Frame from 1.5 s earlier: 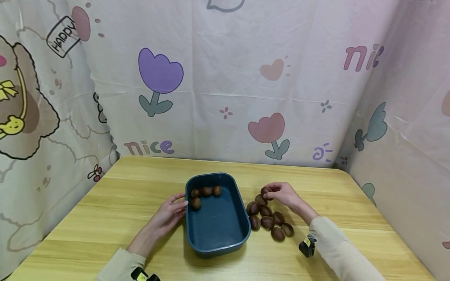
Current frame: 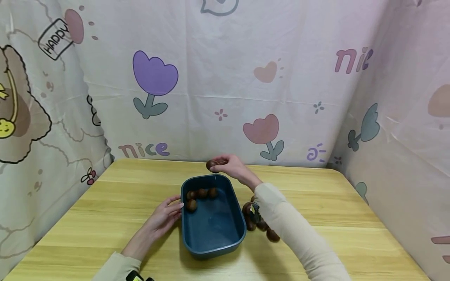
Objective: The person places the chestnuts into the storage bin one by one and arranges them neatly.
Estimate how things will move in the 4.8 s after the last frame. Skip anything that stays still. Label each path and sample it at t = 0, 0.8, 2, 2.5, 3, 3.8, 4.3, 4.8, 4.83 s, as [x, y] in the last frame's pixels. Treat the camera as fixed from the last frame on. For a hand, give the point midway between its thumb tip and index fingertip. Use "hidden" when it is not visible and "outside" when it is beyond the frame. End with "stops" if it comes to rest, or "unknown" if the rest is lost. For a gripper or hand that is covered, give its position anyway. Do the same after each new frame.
brown chestnut: [212, 165] [198, 187] [203, 199] stops
right hand: [206, 166] [192, 188] [196, 200] [201, 178] [217, 177] [249, 203] [257, 213] [261, 215] [261, 215]

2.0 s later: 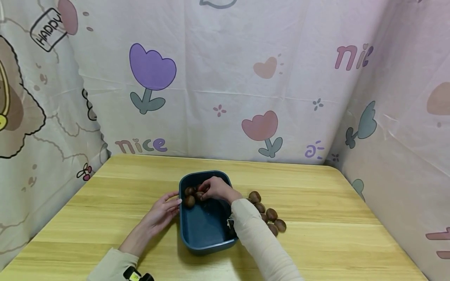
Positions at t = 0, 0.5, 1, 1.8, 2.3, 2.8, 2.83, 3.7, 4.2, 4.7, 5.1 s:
brown chestnut: [260, 208] [260, 208] [260, 208] [260, 208] [260, 208] [261, 209] [261, 209] [259, 204] [257, 194] [240, 188] [221, 185]
right hand: [194, 197] [199, 175] [215, 174] [247, 200] [255, 210] [259, 212] [259, 212] [256, 208] [252, 197] [236, 190] [216, 186]

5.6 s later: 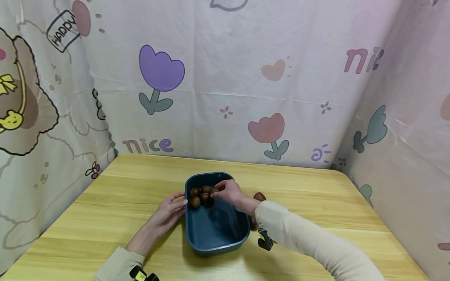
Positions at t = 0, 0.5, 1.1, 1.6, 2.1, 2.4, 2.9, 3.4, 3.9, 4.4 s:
brown chestnut: [214, 191] [217, 194] [219, 197] stops
brown chestnut: [259, 197] [259, 197] [259, 197] [259, 197] [259, 197] [259, 197] [259, 197] [260, 198] [260, 195] [257, 185]
right hand: [209, 193] [210, 195] [218, 198] [217, 194] [222, 180] [240, 175] [254, 191] [256, 201] [255, 199] [253, 188]

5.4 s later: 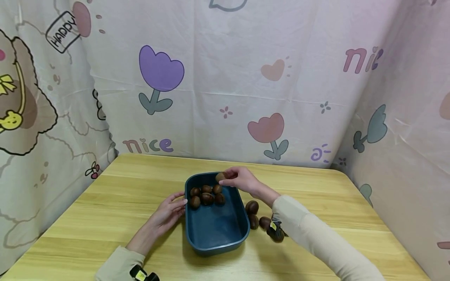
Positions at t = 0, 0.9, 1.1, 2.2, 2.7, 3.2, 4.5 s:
brown chestnut: [221, 177] [195, 206] [195, 211] stops
right hand: [217, 180] [190, 210] [190, 213] [198, 200] [223, 184] [254, 201] [272, 220]

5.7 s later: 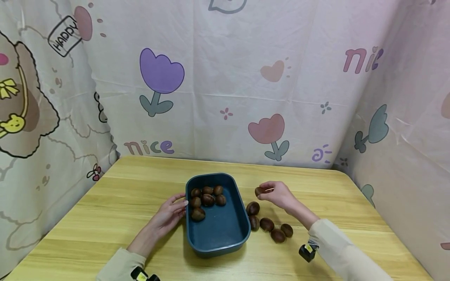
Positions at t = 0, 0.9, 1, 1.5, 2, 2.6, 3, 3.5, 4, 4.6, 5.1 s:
brown chestnut: [260, 191] [221, 200] [218, 201] [210, 211] stops
brown chestnut: [287, 230] [287, 230] [287, 230] [287, 230] [287, 230] [287, 230] [287, 230] [287, 230] [286, 230] [285, 225] [279, 209]
right hand: [255, 194] [215, 202] [212, 204] [205, 215] [207, 210] [226, 195] [257, 209] [277, 224] [280, 236] [280, 229] [274, 213]

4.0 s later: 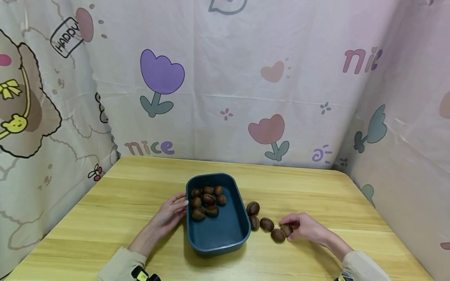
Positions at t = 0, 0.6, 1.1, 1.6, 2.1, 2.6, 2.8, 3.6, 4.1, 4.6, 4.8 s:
brown chestnut: [286, 229] [285, 224] [279, 209] [258, 199] [241, 195] [220, 201] [220, 205] [223, 210] stops
right hand: [281, 235] [280, 228] [274, 212] [253, 201] [235, 196] [214, 203] [214, 207] [217, 206] [231, 186] [250, 203] [250, 208]

